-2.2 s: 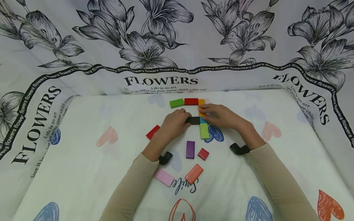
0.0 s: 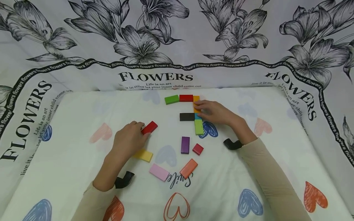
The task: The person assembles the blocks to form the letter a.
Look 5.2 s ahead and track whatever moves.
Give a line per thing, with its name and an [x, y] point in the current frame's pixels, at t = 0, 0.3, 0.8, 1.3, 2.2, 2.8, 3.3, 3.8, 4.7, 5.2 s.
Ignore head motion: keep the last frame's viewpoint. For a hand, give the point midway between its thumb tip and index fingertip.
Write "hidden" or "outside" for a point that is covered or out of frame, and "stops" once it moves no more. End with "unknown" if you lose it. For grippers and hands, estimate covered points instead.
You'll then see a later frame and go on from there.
long red block: [149, 128] [150, 128] [150, 128] [153, 127] [169, 118] [171, 119] stops
left hand: [142, 132] [142, 134] [140, 134] [143, 132] [160, 124] [163, 124] stops

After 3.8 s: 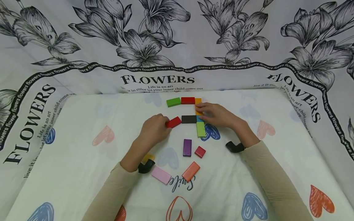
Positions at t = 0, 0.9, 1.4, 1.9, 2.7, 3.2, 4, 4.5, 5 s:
left hand: [165, 127] [165, 126] [165, 127] [165, 127] [158, 125] [151, 136] [138, 158] [136, 161] [140, 158]

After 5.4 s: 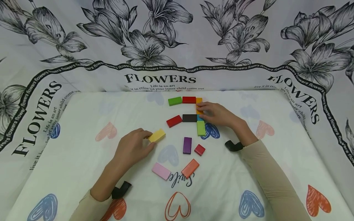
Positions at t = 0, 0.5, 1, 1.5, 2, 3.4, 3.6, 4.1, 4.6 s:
yellow block: [157, 136] [160, 131] [162, 131] [164, 132] stops
left hand: [148, 142] [154, 137] [158, 139] [160, 142] [160, 144] [161, 142] stops

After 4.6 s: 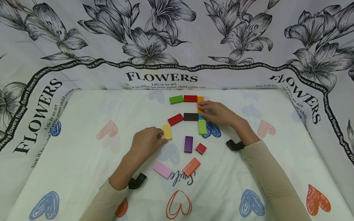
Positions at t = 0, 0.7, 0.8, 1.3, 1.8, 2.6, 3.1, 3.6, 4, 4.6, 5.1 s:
pink block: [162, 169] [162, 169] [162, 169] [162, 169] [164, 170] [171, 157] [175, 150] [177, 148] stops
left hand: [161, 139] [158, 145] [157, 147] [154, 163] [156, 168] [163, 156] [166, 149] [169, 147] stops

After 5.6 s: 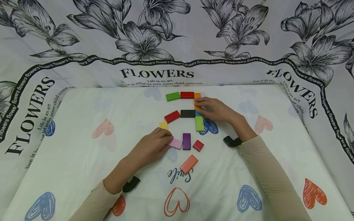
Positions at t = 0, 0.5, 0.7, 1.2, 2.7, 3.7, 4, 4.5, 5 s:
right hand: [193, 109] [193, 109] [193, 109] [192, 109] [192, 111] [181, 140] [181, 144] [183, 144] [184, 144]

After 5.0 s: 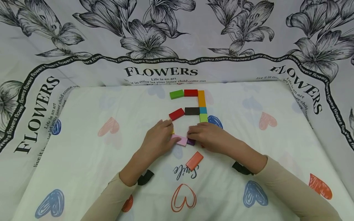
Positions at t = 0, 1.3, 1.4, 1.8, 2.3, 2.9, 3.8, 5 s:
purple block: [191, 141] [204, 129] [206, 130] [213, 133] [214, 134] [216, 136] [217, 138] hidden
right hand: [189, 141] [198, 133] [201, 134] [207, 136] [207, 136] [209, 139] [208, 140] [197, 145]

